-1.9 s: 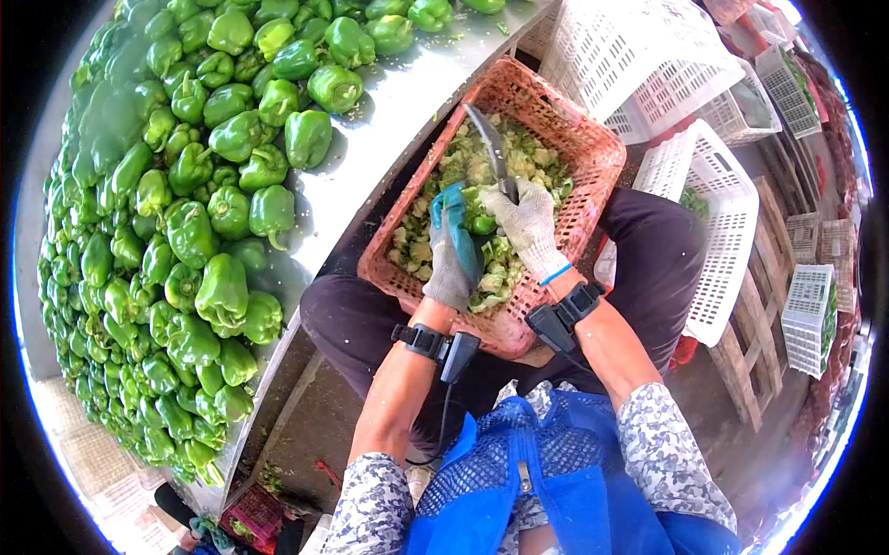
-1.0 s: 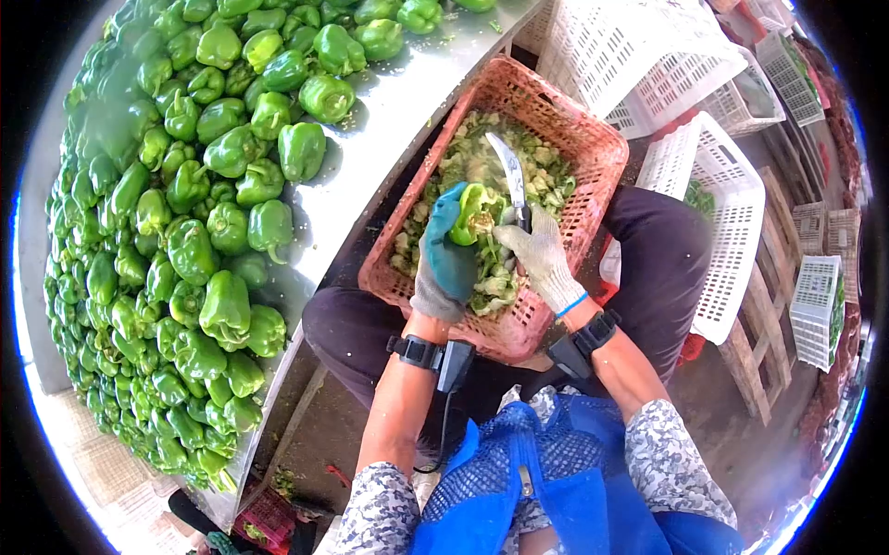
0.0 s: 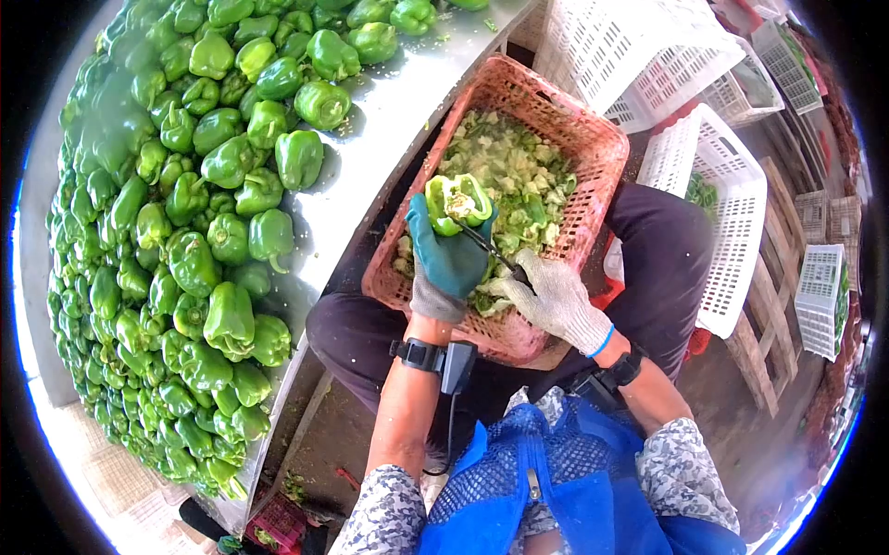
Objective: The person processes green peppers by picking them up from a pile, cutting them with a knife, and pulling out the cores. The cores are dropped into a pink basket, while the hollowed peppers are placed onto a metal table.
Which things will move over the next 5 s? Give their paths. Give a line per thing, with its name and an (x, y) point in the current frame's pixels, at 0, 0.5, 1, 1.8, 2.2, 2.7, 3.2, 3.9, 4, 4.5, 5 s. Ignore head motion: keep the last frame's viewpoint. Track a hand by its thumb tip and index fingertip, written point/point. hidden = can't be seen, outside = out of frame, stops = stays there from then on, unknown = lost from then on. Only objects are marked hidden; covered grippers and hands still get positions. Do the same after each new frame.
curved knife: (496, 254) (502, 260) (501, 241) (525, 245) (525, 243) (501, 246) (502, 254) (540, 226) (544, 214) (543, 208) (571, 193)
green pepper half: (457, 203) (456, 203) (454, 199) (463, 202) (461, 203) (477, 206) (474, 211) (480, 207) (488, 203) (453, 206) (516, 213)
left hand: (416, 200)/(449, 182) (426, 203)/(444, 187) (432, 207)/(444, 194) (439, 206)/(458, 192) (446, 212)/(465, 205) (463, 217)/(477, 215) (455, 221)/(474, 216) (463, 218)/(481, 215) (468, 215)/(480, 209) (451, 230)/(432, 205) (498, 226)/(512, 217)
right hand: (504, 286)/(520, 269) (505, 284)/(524, 269) (499, 274)/(516, 279) (533, 248)/(529, 265) (529, 256)/(526, 270) (505, 269)/(517, 253) (509, 275)/(522, 252) (542, 255)/(558, 244) (543, 244)/(557, 241) (526, 229)/(535, 233) (553, 210)/(559, 216)

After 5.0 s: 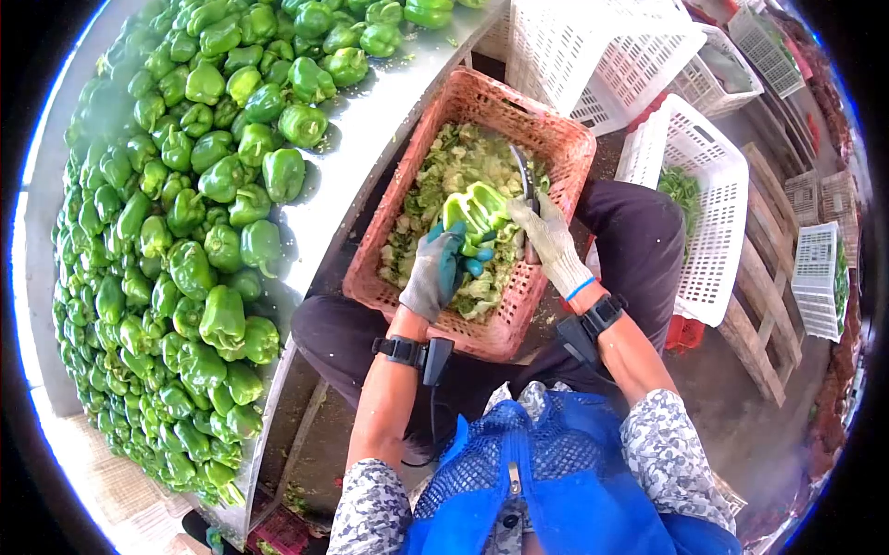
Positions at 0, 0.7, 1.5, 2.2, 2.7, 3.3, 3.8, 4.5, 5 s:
curved knife: (528, 187) (510, 193) (542, 227) (508, 156) (492, 197) (578, 139) (628, 145) (518, 201) (503, 207)
green pepper half: (476, 211) (471, 220) (464, 238) (446, 232) (464, 230) (531, 182) hidden hidden hidden
left hand: (460, 224)/(475, 216) (455, 226)/(473, 228) (450, 243)/(466, 245) (437, 245)/(429, 228) (449, 252)/(444, 204) (413, 212)/(425, 186) (347, 225)/(357, 212) (369, 224)/(375, 211) (348, 230)/(355, 217)
right hand: (510, 205)/(519, 211) (501, 216)/(507, 212) (530, 241)/(539, 228) (492, 194)/(499, 184) (471, 213)/(481, 211) (555, 181)/(563, 160) (610, 160)/(617, 160) (513, 212)/(520, 205) (497, 224)/(508, 225)

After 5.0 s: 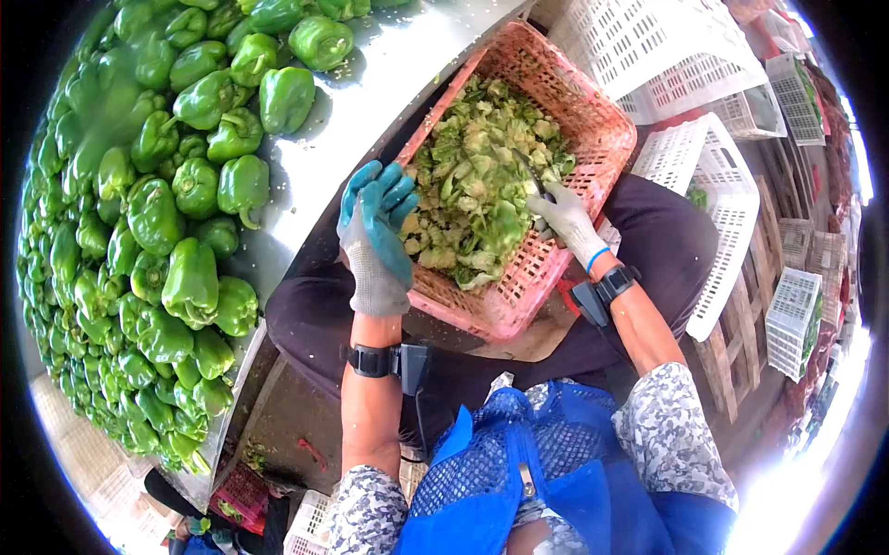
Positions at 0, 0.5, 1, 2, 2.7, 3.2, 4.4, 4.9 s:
curved knife: (538, 183) (507, 223) (515, 182) (414, 44) (563, 207) (628, 203) (386, 80) (387, 93)
green bell pepper: (321, 43) (321, 43) (321, 36) (370, 71) (360, 69) (357, 73) (366, 69) (358, 71)
left hand: (368, 183)/(375, 167) (351, 175)/(353, 153) (337, 25)/(308, 14) (397, 73)/(341, 56) (361, 65)/(333, 61) (346, 69)/(324, 51) (363, 86)/(321, 74) (349, 85)/(314, 78)
right hand: (529, 201)/(538, 203) (503, 241)/(516, 243) (515, 205)/(520, 212) (414, 62)/(415, 63) (570, 215)/(566, 226) (632, 222)/(628, 225) (388, 93)/(407, 99) (389, 104)/(405, 91)

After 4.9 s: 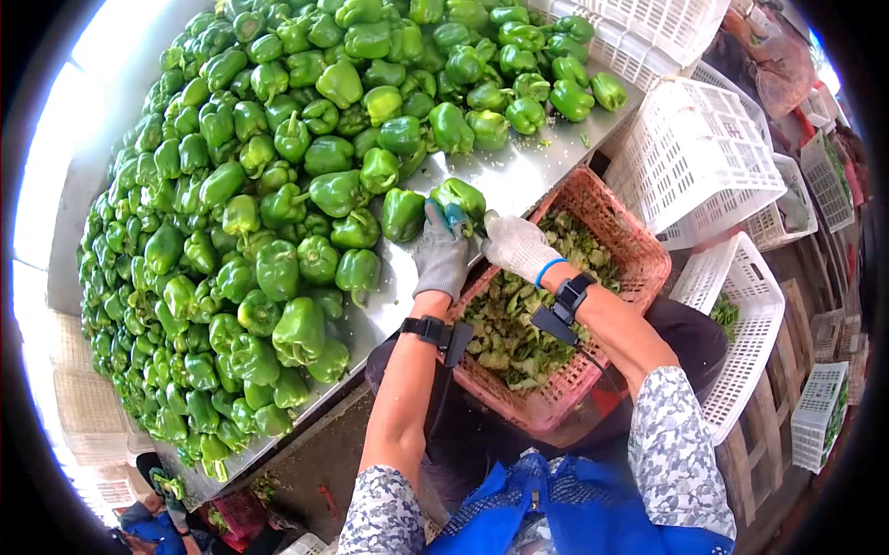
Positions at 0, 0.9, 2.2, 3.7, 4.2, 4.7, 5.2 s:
curved knife: (482, 229) (534, 218) (445, 231) (494, 236) (461, 253) (453, 246) (428, 253)
green bell pepper: (460, 203) (479, 161) stops
green bell pepper: (403, 214) (403, 214) (420, 227) (450, 210) stops
green bell pepper: (379, 169) (379, 169) (379, 169) (378, 165) (397, 198) (409, 236) (403, 235)
left hand: (454, 217)/(427, 202) (466, 164)/(445, 156) (405, 223)/(402, 220) (400, 197)/(379, 159) (407, 222)/(387, 181) (392, 234)/(384, 233) (394, 238)/(382, 232)
right hand: (482, 239)/(494, 229) (532, 245)/(538, 251) (443, 240)/(460, 242) (488, 270)/(495, 267) (462, 284)/(473, 277) (454, 278)/(471, 271) (429, 266)/(445, 255)

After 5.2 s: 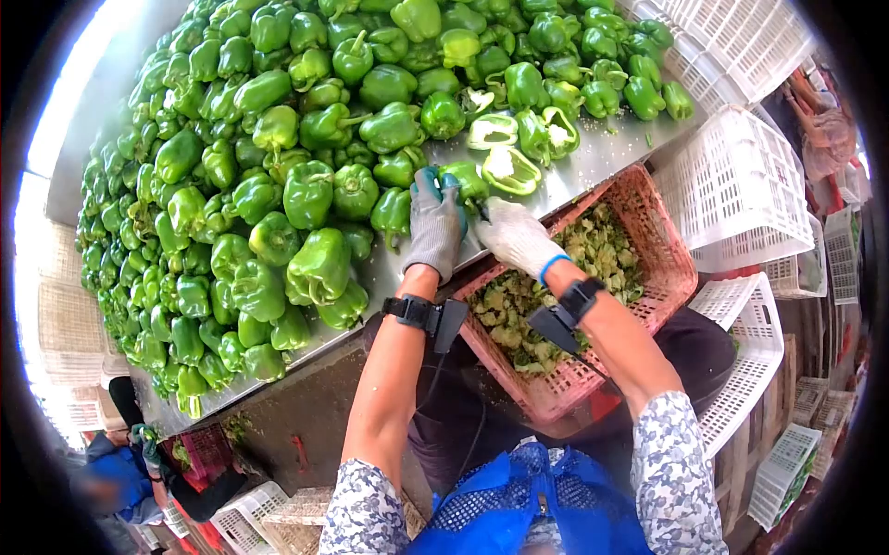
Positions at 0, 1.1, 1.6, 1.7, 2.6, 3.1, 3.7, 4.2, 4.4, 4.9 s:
curved knife: (481, 210) (481, 260) (497, 213) (498, 218) (496, 252) (538, 250) (488, 233) (479, 191) (492, 181) (483, 216)
green bell pepper: (463, 183) (490, 182) stops
large green bell pepper: (320, 266) (317, 259) (452, 220) (458, 217) (462, 210) (464, 220) (462, 227) (455, 232) (451, 199) (461, 207)
left hand: (450, 184)/(435, 175) (350, 268)/(311, 230) (456, 213)/(417, 201) (458, 214)/(417, 200) (445, 216)/(421, 191) (455, 210)/(414, 189) (446, 228)/(430, 203) (446, 234)/(429, 209) (447, 209)/(419, 196) (363, 293)/(316, 273)
right hand: (480, 223)/(497, 216) (486, 294)/(497, 289) (491, 241)/(494, 243) (490, 243)/(492, 242) (504, 271)/(514, 259) (538, 288)/(546, 282) (471, 245)/(485, 206) (456, 190)/(478, 182) (480, 201)/(495, 193) (476, 238)/(494, 228)

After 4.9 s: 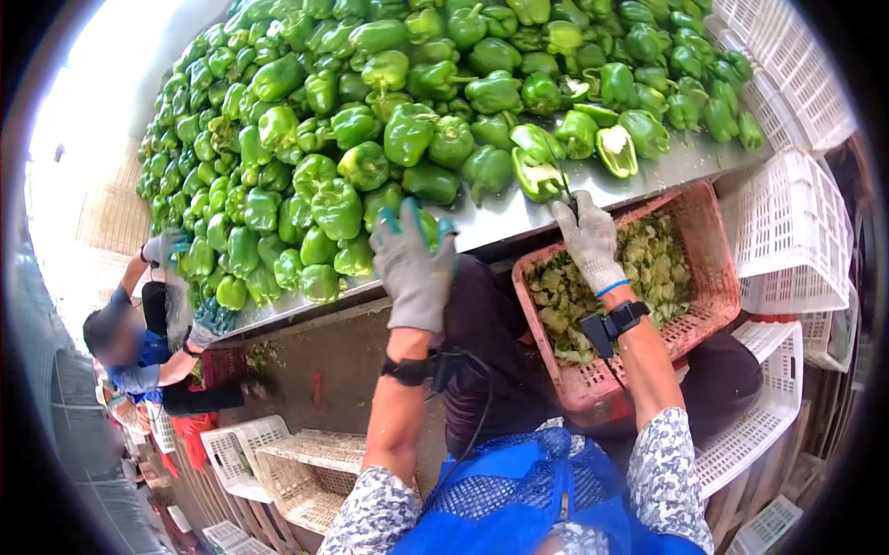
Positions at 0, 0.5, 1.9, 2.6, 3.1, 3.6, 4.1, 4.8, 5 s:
curved knife: (565, 187) (544, 218) (558, 235) (579, 237) (542, 225) (551, 230) (539, 231) (513, 228) (533, 230)
green bell pepper: (424, 230) (434, 227) (533, 188) (548, 179) stops
green bell pepper: (486, 171) (486, 171) (486, 171) (486, 171) (496, 165) (505, 192) (497, 204) (499, 199) (503, 196)
left hand: (444, 229)/(404, 200) (430, 211)/(412, 202) (512, 188)/(488, 182) (514, 181)/(501, 170) (506, 169)/(474, 143) (493, 189)/(497, 177) (490, 202)/(465, 189) (488, 207)/(463, 196) (481, 194)/(461, 186)
right hand: (556, 205)/(573, 201) (540, 240)/(555, 236) (558, 253)/(571, 242) (577, 263)/(589, 265) (542, 251)/(557, 252) (554, 254)/(555, 269) (538, 258)/(546, 266) (513, 241)/(529, 233) (536, 256)/(549, 255)

